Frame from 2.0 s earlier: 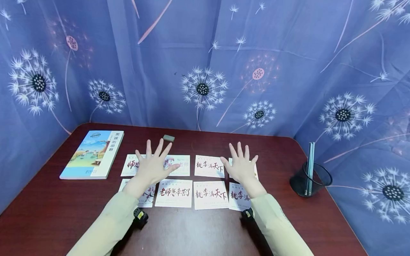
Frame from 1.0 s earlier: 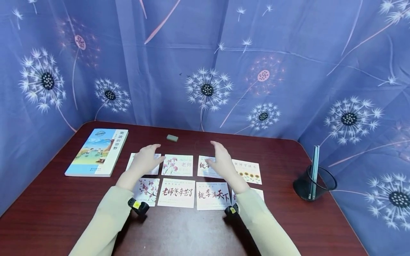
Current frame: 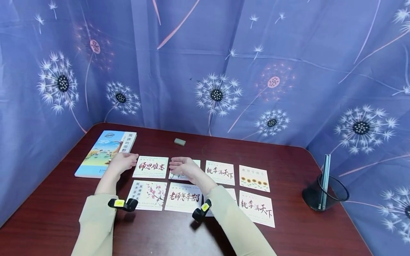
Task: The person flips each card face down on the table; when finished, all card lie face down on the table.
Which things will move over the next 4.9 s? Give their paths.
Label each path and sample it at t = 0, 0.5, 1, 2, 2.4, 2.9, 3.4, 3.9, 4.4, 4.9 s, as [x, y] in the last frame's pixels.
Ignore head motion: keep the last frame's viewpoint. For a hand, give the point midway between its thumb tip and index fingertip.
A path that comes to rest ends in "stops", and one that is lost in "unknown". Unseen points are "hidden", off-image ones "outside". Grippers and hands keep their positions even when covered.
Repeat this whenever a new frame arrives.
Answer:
white card with red calligraphy 师恩难忘: [151, 167] [151, 167] [152, 166] [152, 164] [153, 162] [152, 160] [149, 158] [144, 155] [147, 160] [149, 163]
left hand: [138, 155] [138, 158] [138, 157] [142, 154] [160, 153] [161, 152] [152, 147] [136, 146] [135, 154] [136, 161]
right hand: [173, 165] [171, 167] [172, 166] [168, 162] [166, 158] [162, 156] [161, 157] [164, 160] [163, 164] [164, 166]

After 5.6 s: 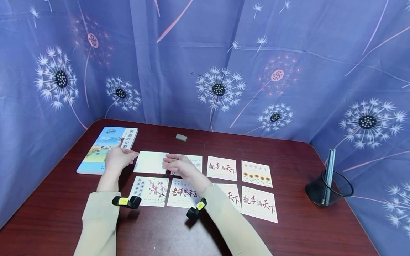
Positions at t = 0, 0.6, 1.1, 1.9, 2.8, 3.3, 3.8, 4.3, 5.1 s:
pale card with pink flowers and 老师 text: [187, 166] [187, 166] [187, 166] [187, 165] [188, 163] [190, 161] [191, 159] [191, 155] [186, 155]
left hand: [138, 154] [170, 150] [178, 157] [178, 161] [180, 161] [197, 156] [202, 154] [199, 150] [182, 145]
right hand: [168, 160] [203, 156] [208, 163] [208, 165] [205, 163] [204, 161] [203, 157] [200, 155] [205, 159]

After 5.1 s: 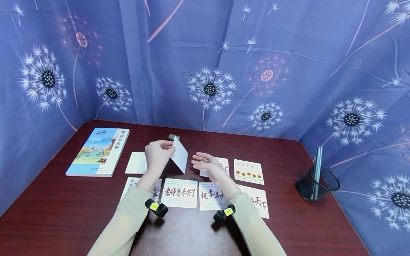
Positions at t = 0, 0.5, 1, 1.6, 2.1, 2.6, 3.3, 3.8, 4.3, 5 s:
pale card with pink flowers and 老师 text: [179, 154] [181, 160] [181, 165] stops
left hand: [175, 145] [171, 155] [170, 161] [169, 163] [189, 159] [210, 159] [209, 163] stops
right hand: [198, 159] [197, 162] [196, 165] [195, 164] [212, 160] [234, 165] [235, 169] [235, 168] [235, 167] [231, 166]

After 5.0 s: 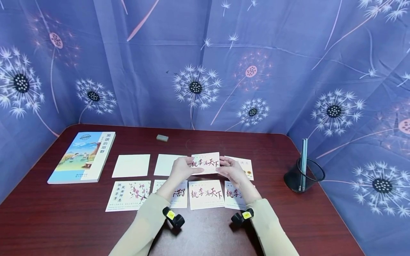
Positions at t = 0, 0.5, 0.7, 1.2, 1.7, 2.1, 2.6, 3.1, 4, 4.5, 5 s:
left hand: [200, 164] [210, 160] [215, 156] [218, 153] [214, 150] [207, 149] [197, 154] [195, 160] [195, 163] [211, 162] [229, 165]
right hand: [221, 163] [221, 162] [221, 160] [220, 157] [216, 157] [216, 159] [220, 161] [218, 164] [218, 165] [228, 161] [253, 164]

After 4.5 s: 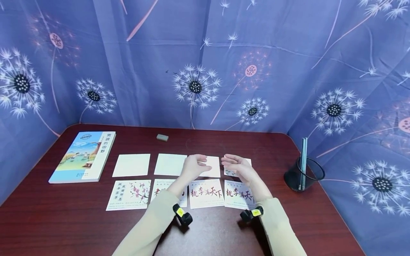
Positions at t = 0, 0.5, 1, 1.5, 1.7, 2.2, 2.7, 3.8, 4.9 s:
left hand: [211, 162] [229, 164] [231, 165] [231, 167] [232, 167] [232, 167] [233, 165] [246, 154] [231, 161]
right hand: [228, 160] [253, 163] [257, 167] [258, 167] [258, 165] [255, 163] [252, 164] [250, 157] [247, 160]

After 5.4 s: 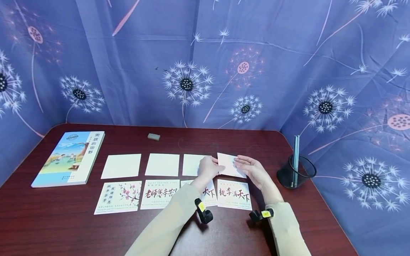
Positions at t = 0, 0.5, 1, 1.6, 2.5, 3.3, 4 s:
left hand: [224, 165] [224, 166] [223, 166] [218, 169] [133, 166] [104, 175] [102, 175]
right hand: [240, 161] [239, 162] [239, 163] [236, 162] [158, 183] [142, 189] [143, 188]

